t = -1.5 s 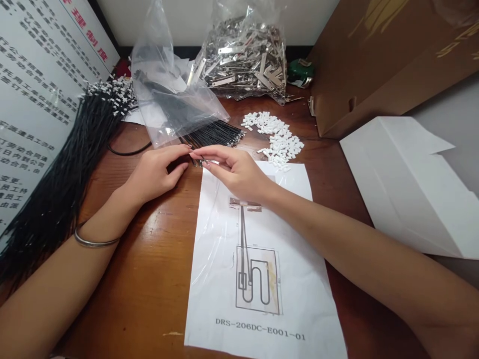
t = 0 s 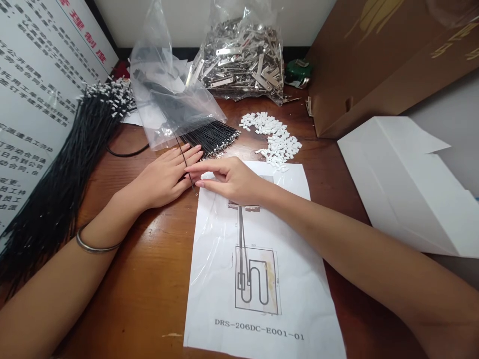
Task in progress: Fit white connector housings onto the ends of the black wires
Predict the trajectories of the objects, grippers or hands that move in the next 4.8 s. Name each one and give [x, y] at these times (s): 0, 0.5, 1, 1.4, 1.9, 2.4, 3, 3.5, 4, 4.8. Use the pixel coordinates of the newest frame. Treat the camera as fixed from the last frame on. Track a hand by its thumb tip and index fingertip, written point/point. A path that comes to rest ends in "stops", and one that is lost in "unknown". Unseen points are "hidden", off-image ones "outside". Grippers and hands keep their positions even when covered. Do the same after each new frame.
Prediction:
thin black wire: [178, 144] [181, 145] [181, 144] [185, 145] [181, 144] [185, 147] [241, 134] [223, 133] [221, 142] [218, 140]
left hand: [194, 175]/[203, 154] [194, 170]/[198, 148] [194, 167]/[191, 141] [193, 167]/[196, 144] [193, 166]/[194, 142] [190, 163]/[189, 149] [193, 168]/[201, 152] [192, 160]/[189, 164] [200, 191]/[197, 193] [225, 137]/[220, 169]
right hand: [197, 183]/[183, 172] [196, 192]/[192, 193] [200, 188]/[198, 190] [200, 184]/[202, 183] [199, 185]/[203, 186] [201, 187]/[202, 185] [202, 157]/[195, 164] [208, 145]/[200, 142] [218, 127]/[215, 141] [215, 128]/[213, 141]

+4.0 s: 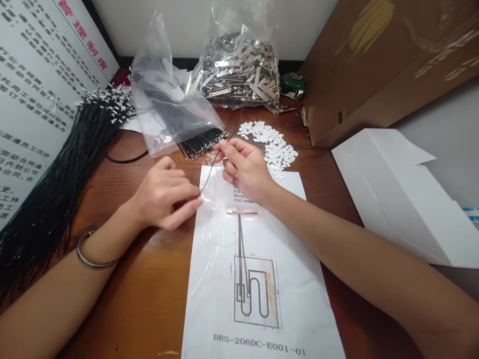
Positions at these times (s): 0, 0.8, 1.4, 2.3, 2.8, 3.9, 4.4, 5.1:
thin black wire: [221, 152] [217, 149] [210, 176] [203, 184] [194, 186] [189, 209] [182, 207] [184, 205]
left hand: [200, 199]/[196, 201] [224, 147]/[219, 178] [222, 163]/[215, 183] [221, 158]/[217, 181] [220, 162]/[217, 186] [224, 155]/[223, 175] [223, 150]/[217, 160] [222, 151]/[220, 161]
right hand: [218, 137]/[215, 150] [215, 138]/[212, 150] [216, 141]/[206, 150] [220, 139]/[209, 148] [219, 138]/[206, 145] [217, 141]/[210, 142] [212, 145]/[207, 149] [218, 144]/[220, 151]

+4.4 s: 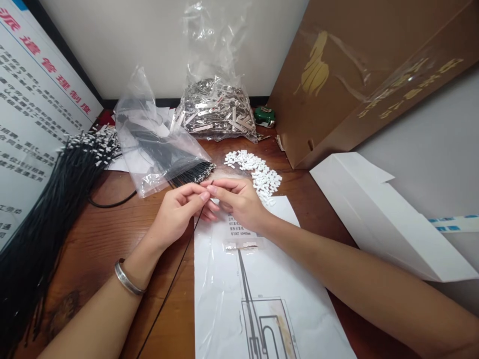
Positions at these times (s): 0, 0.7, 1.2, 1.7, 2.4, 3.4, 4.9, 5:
thin black wire: [182, 261] [184, 257] [196, 266] [208, 267] [200, 267] [189, 271] [169, 273] [170, 273]
small white connector housing: hidden hidden hidden hidden hidden [245, 166] [206, 187] [207, 187]
left hand: [217, 194]/[212, 200] [217, 194]/[214, 200] [217, 196]/[218, 199] [219, 197]/[213, 207] [218, 202]/[212, 208] [221, 196]/[217, 196] [210, 185]/[201, 186] [212, 185]/[201, 188]
right hand: [206, 190]/[201, 190] [212, 189]/[213, 190] [210, 183]/[215, 185] [209, 187]/[212, 188] [211, 186]/[216, 189] [248, 171]/[244, 176] [203, 187]/[205, 192] [203, 188]/[206, 193]

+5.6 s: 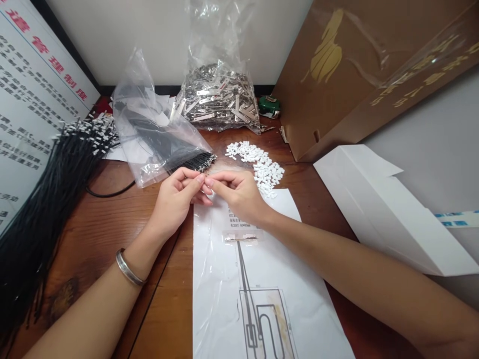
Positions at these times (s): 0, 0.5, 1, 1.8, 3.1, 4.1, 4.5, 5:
thin black wire: [167, 264] [164, 267] [163, 273] [161, 275] [159, 277] stops
small white connector housing: [207, 179] [211, 181] [211, 187] stops
left hand: [212, 177]/[201, 182] [210, 179]/[205, 186] [212, 189]/[207, 194] [212, 186]/[206, 192] [211, 191]/[207, 196] [212, 187]/[206, 193] [213, 186]/[207, 194] [216, 187]/[207, 194]
right hand: [203, 182]/[205, 192] [212, 178]/[219, 188] [212, 182]/[218, 193] [210, 182]/[217, 192] [211, 186]/[219, 195] [210, 184]/[218, 194] stops

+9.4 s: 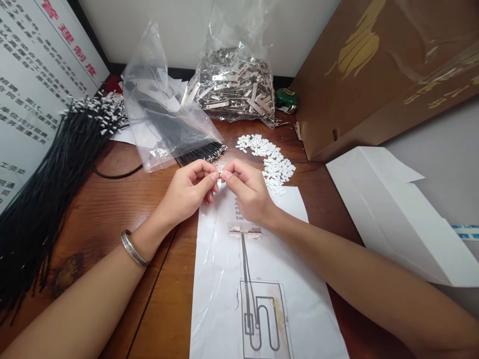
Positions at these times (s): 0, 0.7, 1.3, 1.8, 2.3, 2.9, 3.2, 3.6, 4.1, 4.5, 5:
thin black wire: [162, 264] [161, 264] [163, 262] [170, 259] [176, 259] [168, 260] [168, 260] [166, 262] stops
left hand: [234, 174]/[217, 179] [232, 177]/[216, 182] [231, 174]/[216, 180] [225, 171]/[217, 178] [230, 169]/[218, 176] [220, 167]/[217, 174] [225, 173]/[217, 175] [225, 174]/[220, 179] [225, 177]/[220, 181] [225, 172]/[218, 175] [222, 171]/[215, 176]
right hand: [221, 171]/[225, 184] [221, 175]/[223, 188] [219, 173]/[221, 186] [221, 170]/[220, 173] [222, 170]/[213, 171] [221, 169]/[219, 175] [220, 171]/[222, 178] [222, 174]/[225, 190] [225, 171]/[227, 189] [224, 172]/[224, 188] [222, 173]/[220, 188]

